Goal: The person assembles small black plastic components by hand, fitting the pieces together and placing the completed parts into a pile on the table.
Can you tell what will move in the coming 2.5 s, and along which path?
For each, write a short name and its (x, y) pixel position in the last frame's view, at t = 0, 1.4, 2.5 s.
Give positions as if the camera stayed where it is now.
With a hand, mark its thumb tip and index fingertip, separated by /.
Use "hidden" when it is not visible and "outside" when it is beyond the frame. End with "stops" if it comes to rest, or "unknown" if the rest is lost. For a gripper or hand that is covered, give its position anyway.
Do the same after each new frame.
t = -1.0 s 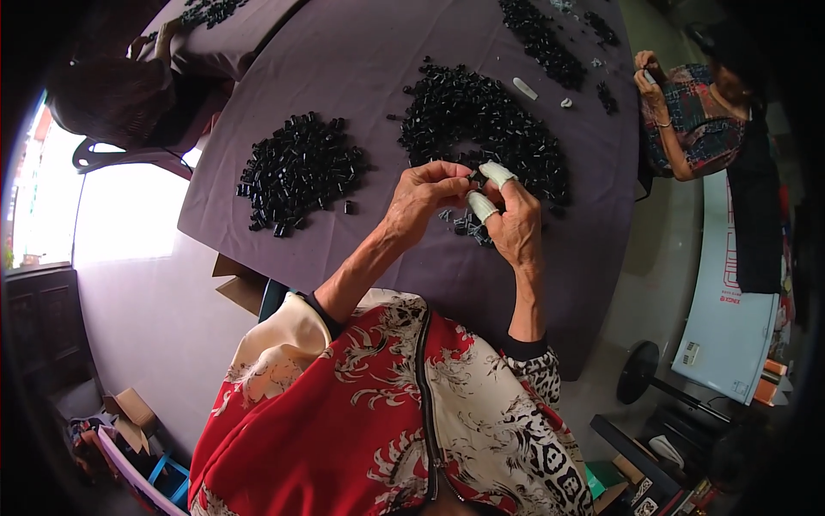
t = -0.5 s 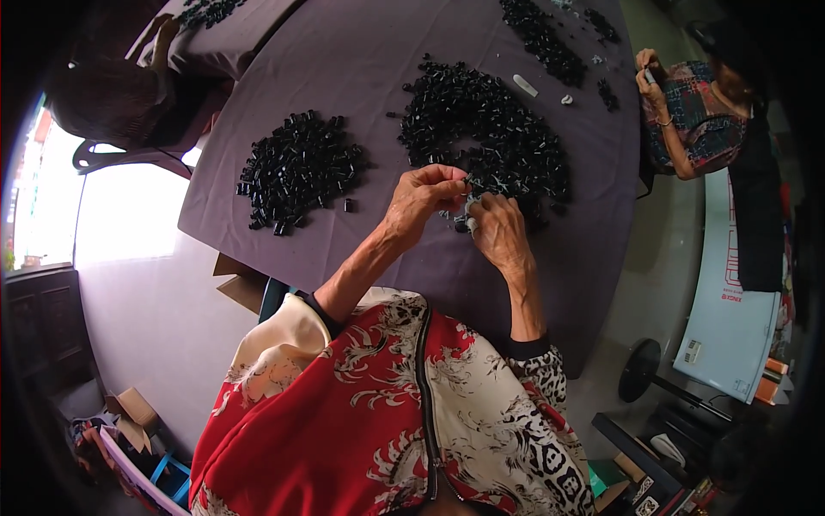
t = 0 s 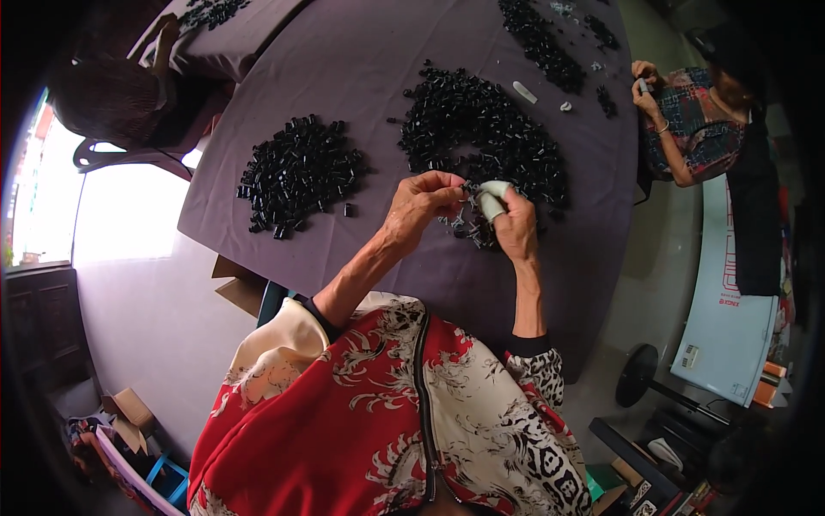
small black plastic housing: (464, 190) (482, 186) hidden
left hand: (460, 188)/(462, 185) (476, 192)/(477, 187) (476, 209)/(474, 215)
right hand: (484, 199)/(481, 193) (493, 189)/(487, 176) (482, 221)/(486, 212)

